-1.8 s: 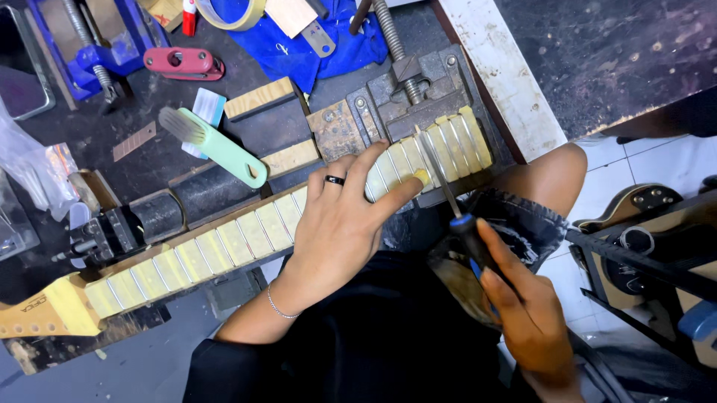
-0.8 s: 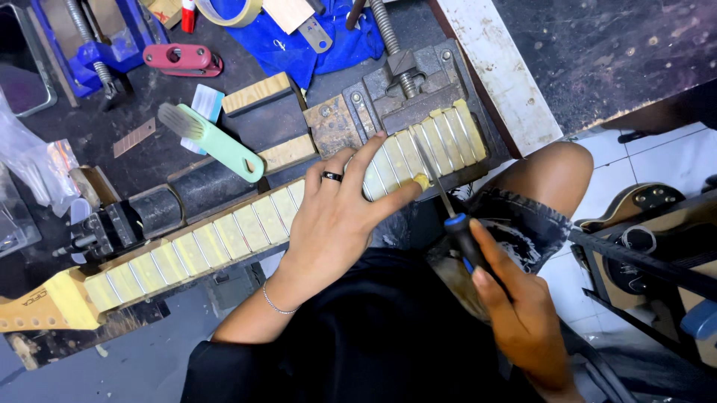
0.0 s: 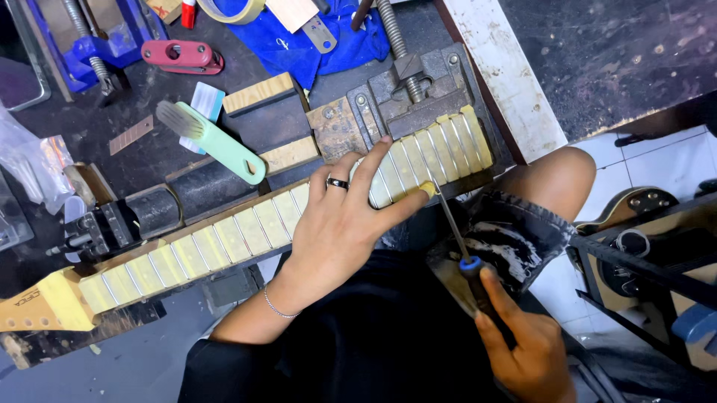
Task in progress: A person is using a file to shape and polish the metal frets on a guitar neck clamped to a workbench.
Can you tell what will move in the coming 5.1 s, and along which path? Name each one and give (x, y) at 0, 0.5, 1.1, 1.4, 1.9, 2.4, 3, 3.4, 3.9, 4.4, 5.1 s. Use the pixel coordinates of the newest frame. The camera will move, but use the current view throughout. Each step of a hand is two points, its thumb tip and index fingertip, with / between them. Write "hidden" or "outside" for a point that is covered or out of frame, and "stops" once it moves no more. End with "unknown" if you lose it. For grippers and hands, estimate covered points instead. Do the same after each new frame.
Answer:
metal file with black and blue handle: (469, 263) (470, 265) (462, 246) (461, 244) (463, 240) (459, 240) (460, 240) (455, 241) (484, 224) (481, 259) (561, 31)
left hand: (357, 208)/(420, 193) (360, 206)/(419, 195) (360, 212)/(415, 188) (373, 204)/(416, 187) (384, 199)/(419, 173) (389, 198)/(409, 173) (385, 193)/(415, 165) (420, 194)/(415, 153) (418, 192)/(409, 162) (388, 196)/(424, 182) (414, 193)/(425, 172)
right hand: (482, 318)/(494, 274) (481, 321)/(490, 276) (487, 295)/(482, 247) (484, 291)/(475, 240) (493, 288)/(478, 240) (471, 295)/(475, 237) (484, 292)/(474, 236) (477, 294)/(470, 238) (494, 280)/(503, 229) (513, 310)/(502, 259) (585, 84)/(583, 34)

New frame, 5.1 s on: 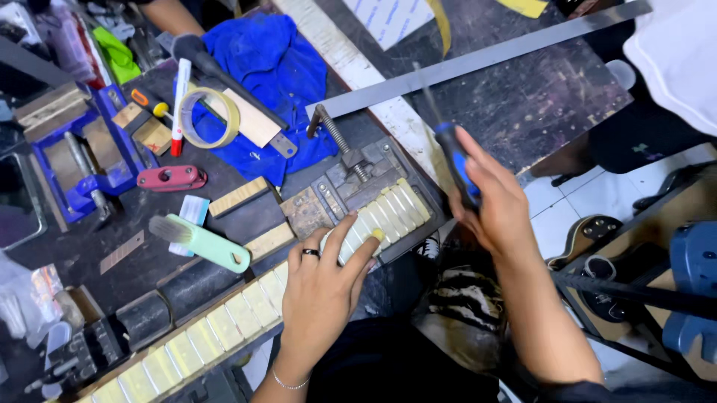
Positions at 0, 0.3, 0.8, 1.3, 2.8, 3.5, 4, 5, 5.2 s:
metal file with black and blue handle: (444, 129) (428, 74) (406, 280) (398, 283) (364, 262) (360, 257) (360, 258) (410, 122) (413, 54)
right hand: (468, 160)/(460, 127) (447, 94)/(441, 68) (445, 316)/(419, 275) (427, 321)/(413, 275) (397, 307)/(375, 257) (382, 312)/(376, 257) (380, 314)/(375, 256) (426, 171)/(427, 120) (421, 85)/(422, 52)

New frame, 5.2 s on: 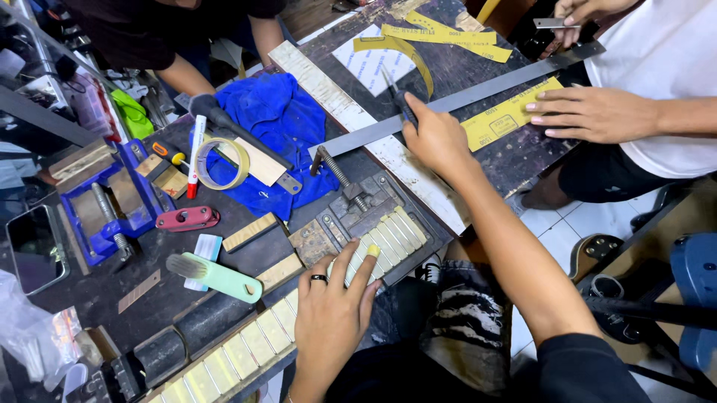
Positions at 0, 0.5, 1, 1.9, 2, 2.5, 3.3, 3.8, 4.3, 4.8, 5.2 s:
metal file with black and blue handle: (400, 97) (397, 93) (401, 96) (406, 267) (407, 275) (414, 296) (432, 290) (441, 320) (418, 294) (428, 299) (431, 300)
left hand: (377, 282)/(371, 258) (377, 282)/(371, 258) (377, 283)/(371, 259) (381, 283)/(357, 248) (380, 284)/(356, 249) (381, 284)/(350, 246) (381, 285)/(352, 263) (375, 284)/(378, 267) stops
right hand: (409, 123)/(408, 95) (406, 111)/(403, 86) (411, 109)/(406, 87) (437, 307)/(423, 264) (439, 318)/(422, 275) (444, 339)/(429, 296) (460, 334)/(450, 288) (475, 370)/(459, 318) (444, 343)/(433, 296) (461, 343)/(443, 297) (462, 331)/(444, 297)

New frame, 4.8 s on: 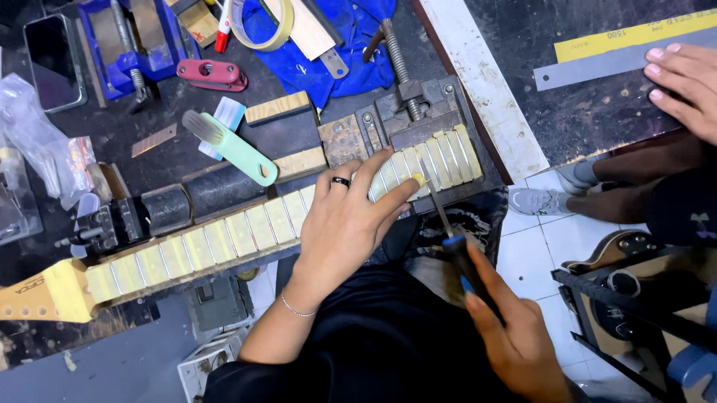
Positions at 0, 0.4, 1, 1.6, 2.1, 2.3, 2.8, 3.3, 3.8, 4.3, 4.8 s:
metal file with black and blue handle: (453, 241) (455, 243) (447, 235) (443, 271) (448, 265) (447, 264) (445, 264) (446, 263) (447, 264) (446, 258) (455, 278)
left hand: (402, 205)/(414, 185) (405, 207)/(412, 185) (393, 205)/(398, 187) (410, 208)/(392, 165) (407, 208)/(385, 148) (409, 205)/(392, 137) (415, 205)/(398, 130) (415, 205)/(402, 139) (418, 205)/(409, 131) (418, 204)/(403, 130) (381, 213)/(407, 202)
right hand: (473, 296)/(470, 244) (480, 285)/(470, 245) (465, 283)/(464, 238) (469, 321)/(456, 271) (475, 312)/(460, 267) (476, 312)/(461, 266) (468, 312)/(460, 266) (471, 311)/(463, 264) (472, 316)/(463, 266) (477, 306)/(464, 263) (475, 333)/(476, 290)

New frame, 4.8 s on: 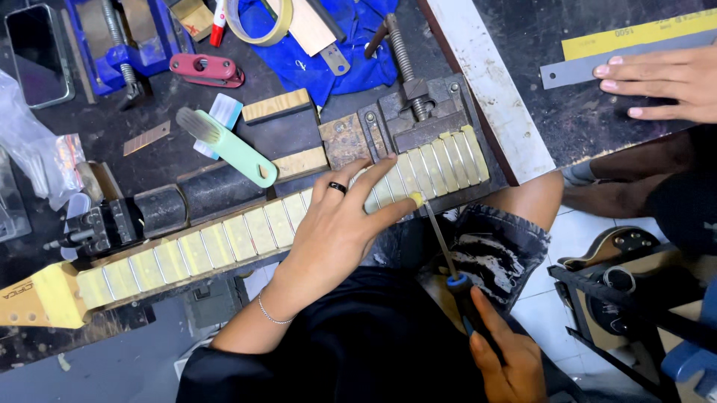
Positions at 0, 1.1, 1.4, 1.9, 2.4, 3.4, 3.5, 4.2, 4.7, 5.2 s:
metal file with black and blue handle: (457, 280) (434, 229) (443, 248) (442, 231) (457, 270) (433, 226) (435, 232) (443, 258) (431, 224) (432, 223)
left hand: (382, 216)/(409, 205) (389, 211)/(406, 195) (394, 207)/(404, 192) (394, 204)/(406, 186) (402, 209)/(406, 184) (393, 209)/(407, 201) (394, 209)/(408, 200) (392, 209)/(406, 202) (395, 205)/(405, 198) (392, 206)/(404, 195)
right hand: (478, 335)/(479, 291) (447, 288)/(447, 244) (458, 308)/(460, 260) (472, 277)/(463, 237) (490, 316)/(473, 272) (447, 283)/(446, 235) (455, 288)/(451, 237) (452, 316)/(457, 270) (438, 283)/(444, 232) (442, 283)/(446, 232)

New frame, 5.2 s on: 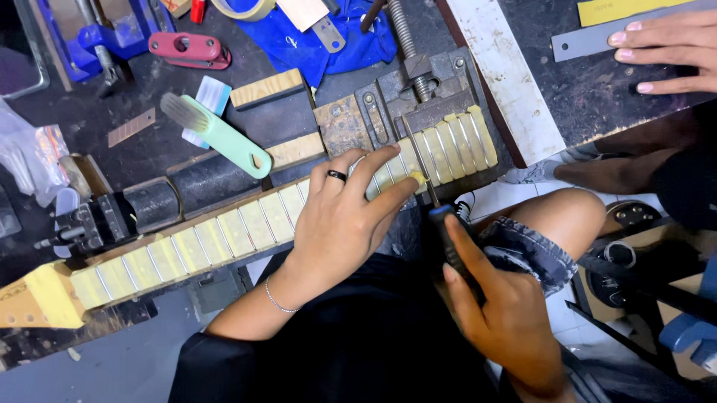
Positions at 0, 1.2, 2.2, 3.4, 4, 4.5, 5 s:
metal file with black and blue handle: (439, 210) (448, 237) (455, 255) (459, 264) (452, 264) (458, 272) (452, 253)
right hand: (450, 273)/(454, 220) (459, 297)/(461, 247) (469, 313)/(476, 259) (490, 311)/(479, 262) (454, 313)/(458, 285) (464, 322)/(469, 292) (457, 304)/(462, 270)

